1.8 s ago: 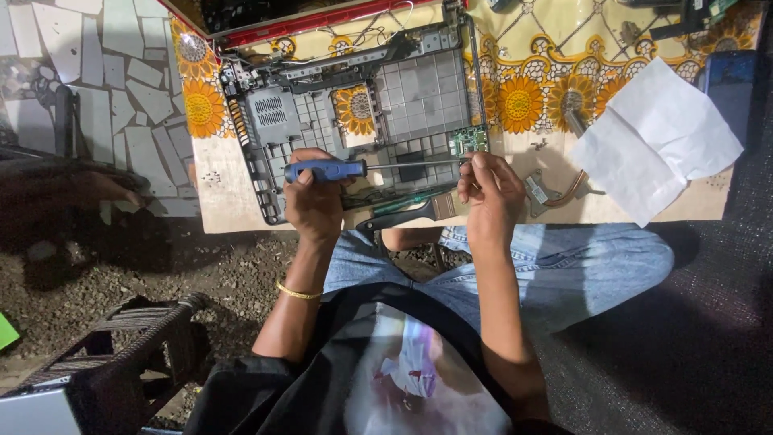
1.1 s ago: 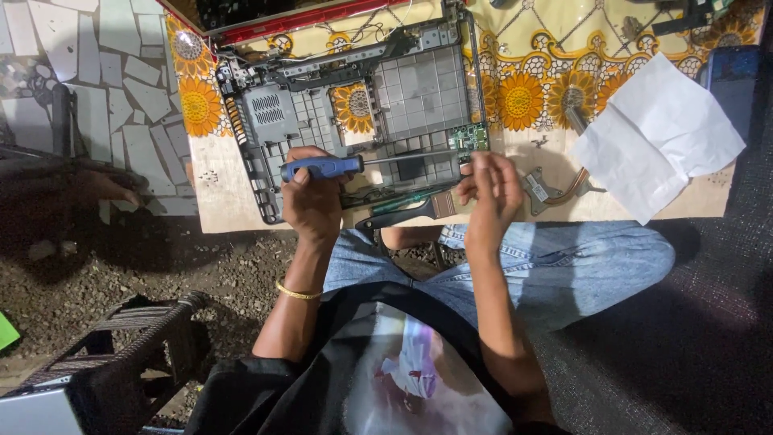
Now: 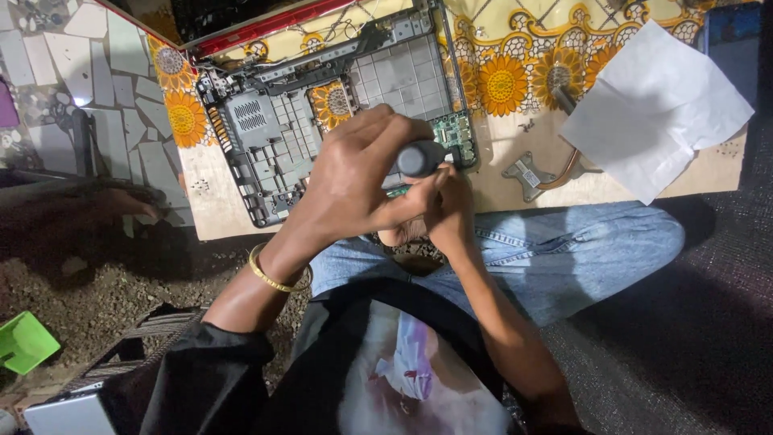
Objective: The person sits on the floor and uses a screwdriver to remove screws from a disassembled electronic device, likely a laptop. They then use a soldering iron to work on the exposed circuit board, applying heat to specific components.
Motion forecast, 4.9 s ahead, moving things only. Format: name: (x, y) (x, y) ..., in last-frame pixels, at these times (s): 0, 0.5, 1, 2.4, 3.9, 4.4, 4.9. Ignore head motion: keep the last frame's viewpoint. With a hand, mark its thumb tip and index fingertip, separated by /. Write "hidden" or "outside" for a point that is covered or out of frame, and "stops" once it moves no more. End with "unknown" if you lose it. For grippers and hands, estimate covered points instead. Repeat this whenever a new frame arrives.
blue-handled screwdriver: (425, 157) (430, 153) (431, 148) (342, 146) (346, 157) (357, 159) (423, 147)
left hand: (439, 183)/(429, 147) (449, 173)/(440, 140) (449, 174)/(437, 137) (317, 145)/(320, 121) (340, 163)/(336, 138) (355, 173)/(350, 140) (443, 158)/(428, 132)
right hand: (430, 173)/(416, 182) (422, 182)/(409, 178) (424, 180)/(412, 174) (429, 166)/(433, 148) (422, 166)/(423, 157) (424, 168)/(426, 154) (421, 173)/(423, 167)

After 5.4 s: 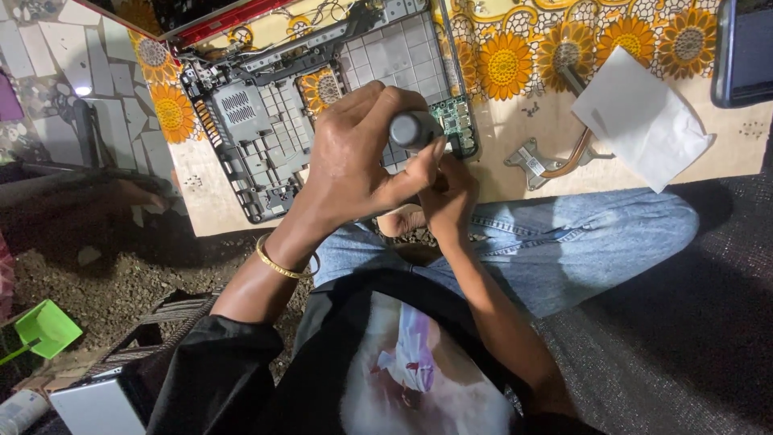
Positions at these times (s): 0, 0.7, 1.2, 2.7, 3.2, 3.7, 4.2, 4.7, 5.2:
blue-handled screwdriver: (417, 132) (412, 131) (405, 133) (367, 151) (369, 152) (367, 157) (379, 160) (374, 155) (370, 155)
left hand: (439, 147)/(424, 119) (435, 145)/(415, 122) (427, 144)/(408, 123) (372, 159)/(358, 137) (383, 160)/(365, 140) (379, 164)/(359, 145) (393, 174)/(371, 147) (390, 167)/(369, 145) (388, 164)/(364, 142)
right hand: (421, 163)/(422, 159) (419, 162)/(428, 181) (411, 163)/(421, 173) (415, 161)/(421, 169) (412, 161)/(417, 171) (413, 162)/(419, 168) (418, 162)/(421, 164) stops

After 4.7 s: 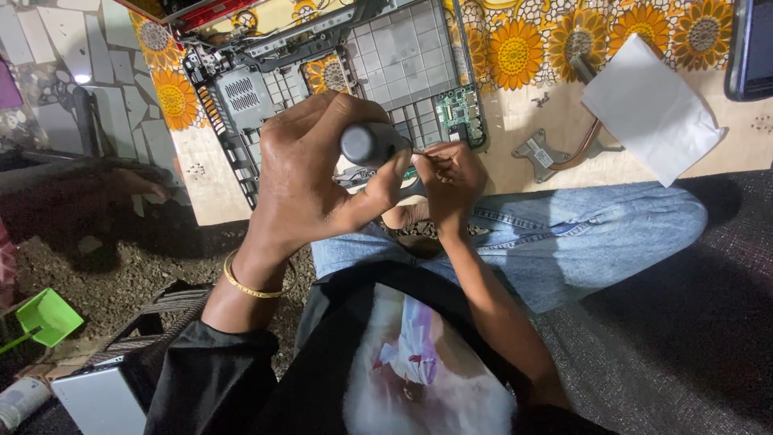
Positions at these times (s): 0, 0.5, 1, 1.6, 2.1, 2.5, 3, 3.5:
blue-handled screwdriver: (383, 145) (379, 144) (377, 142) (377, 143) (402, 104) (414, 102) (426, 105) (427, 104)
left hand: (404, 155)/(381, 133) (401, 152)/(376, 130) (399, 151)/(374, 129) (398, 151)/(376, 129) (431, 110)/(405, 94) (444, 108)/(420, 88) (462, 114)/(432, 101) (464, 114)/(434, 99)
right hand: (424, 155)/(429, 157) (420, 153)/(428, 151) (421, 153)/(422, 154) (419, 154)/(425, 152) (424, 156)/(428, 156) (422, 162)/(430, 156) (424, 160)/(435, 171) (424, 159)/(436, 171)

